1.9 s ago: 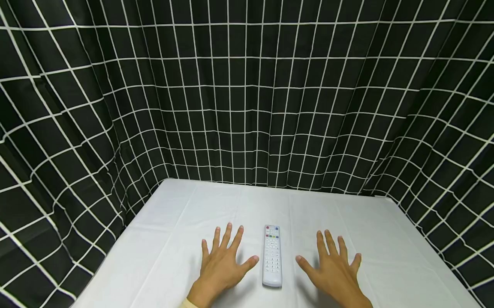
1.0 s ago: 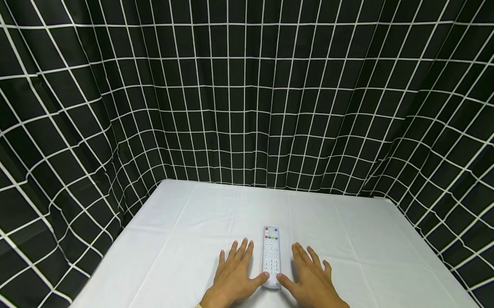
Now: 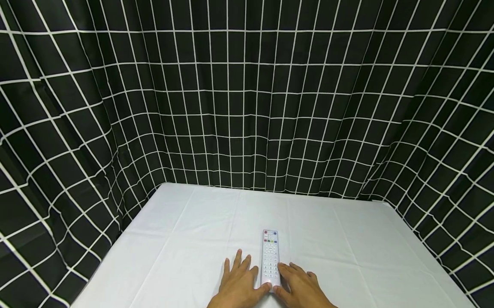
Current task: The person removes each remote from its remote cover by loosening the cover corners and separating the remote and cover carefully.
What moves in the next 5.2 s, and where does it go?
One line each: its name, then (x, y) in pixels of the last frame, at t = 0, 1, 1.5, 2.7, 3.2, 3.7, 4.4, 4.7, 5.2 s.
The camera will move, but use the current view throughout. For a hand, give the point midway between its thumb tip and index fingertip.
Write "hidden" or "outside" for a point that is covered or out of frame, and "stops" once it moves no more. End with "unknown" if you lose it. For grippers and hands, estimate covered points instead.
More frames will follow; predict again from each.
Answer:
white remote control: (270, 259) (271, 258) (272, 256) (274, 248) (273, 248) (274, 248) (272, 253) (273, 257) (272, 258)
translucent silicone remote cover: (270, 259) (271, 258) (272, 256) (274, 248) (273, 248) (274, 248) (272, 253) (273, 257) (272, 258)
left hand: (269, 279) (277, 277) (276, 263) (274, 246) (271, 247) (271, 250) stops
right hand: (280, 279) (284, 277) (287, 262) (290, 243) (286, 248) (286, 252) stops

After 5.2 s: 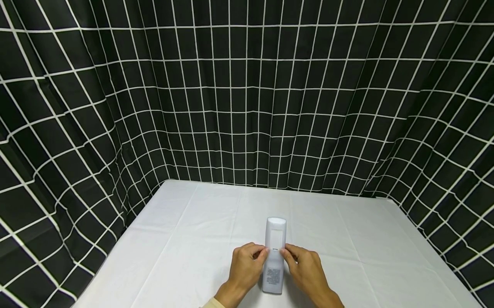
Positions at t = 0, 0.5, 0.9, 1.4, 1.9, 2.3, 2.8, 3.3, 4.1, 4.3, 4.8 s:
white remote control: (274, 255) (275, 259) (275, 264) (275, 267) (274, 270) stops
translucent silicone remote cover: (274, 255) (275, 259) (275, 264) (275, 267) (274, 270) stops
left hand: (273, 250) (273, 252) (274, 258) (272, 260) (270, 263) (271, 265) (271, 266) (271, 260) (271, 255) (272, 256) (273, 247)
right hand: (287, 249) (287, 252) (287, 256) (286, 258) (285, 262) (285, 264) (285, 266) (285, 260) (285, 258) (285, 258) (288, 244)

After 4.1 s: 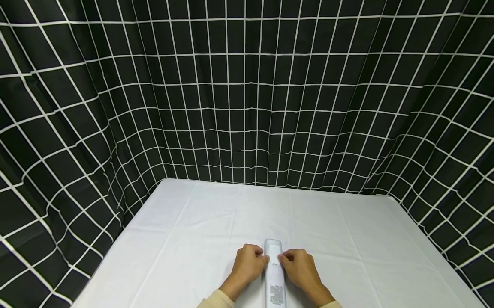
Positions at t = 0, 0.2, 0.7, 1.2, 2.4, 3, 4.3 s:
left hand: (271, 256) (272, 257) (272, 248) (273, 242) (278, 239) (278, 237) (278, 242)
right hand: (285, 258) (285, 258) (288, 244) (288, 241) (288, 238) (290, 237) (291, 241)

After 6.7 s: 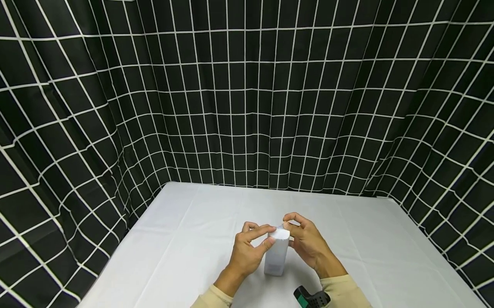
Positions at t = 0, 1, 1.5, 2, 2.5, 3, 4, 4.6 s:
white remote control: (276, 252) (277, 250) (274, 251) (274, 251) (274, 250) (274, 248) (275, 247) (268, 246)
left hand: (280, 235) (278, 225) (269, 223) (269, 229) (266, 242) (267, 244) (276, 224) (265, 223)
right hand: (286, 224) (287, 223) (288, 223) (287, 223) (288, 223) (288, 222) (291, 227) (281, 242)

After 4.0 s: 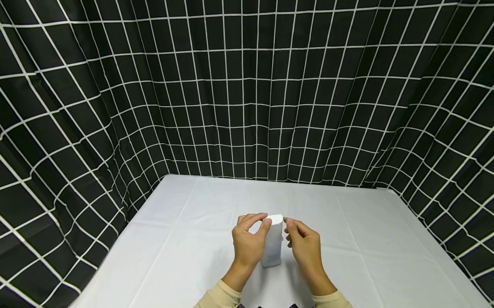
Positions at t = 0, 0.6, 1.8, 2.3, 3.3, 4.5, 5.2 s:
left hand: (274, 218) (263, 217) (271, 218) (278, 220) (272, 234) (268, 249) (266, 257)
right hand: (290, 221) (279, 235) (286, 249) (290, 232) (285, 219) stops

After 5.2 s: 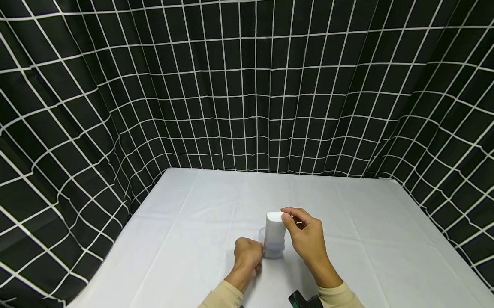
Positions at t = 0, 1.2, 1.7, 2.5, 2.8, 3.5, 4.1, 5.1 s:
white remote control: (274, 234) (275, 235) (276, 236) (269, 251) (269, 253) (274, 248) (275, 242) (272, 242)
translucent silicone remote cover: (272, 246) (272, 247) (271, 245) (267, 224) (265, 223) (269, 218) (269, 216) (266, 215)
left hand: (267, 248) (270, 248) (271, 248) (265, 235) (262, 230) (264, 220) (266, 220) (259, 214)
right hand: (287, 213) (290, 229) (290, 231) (284, 238) (281, 240) (280, 236) stops

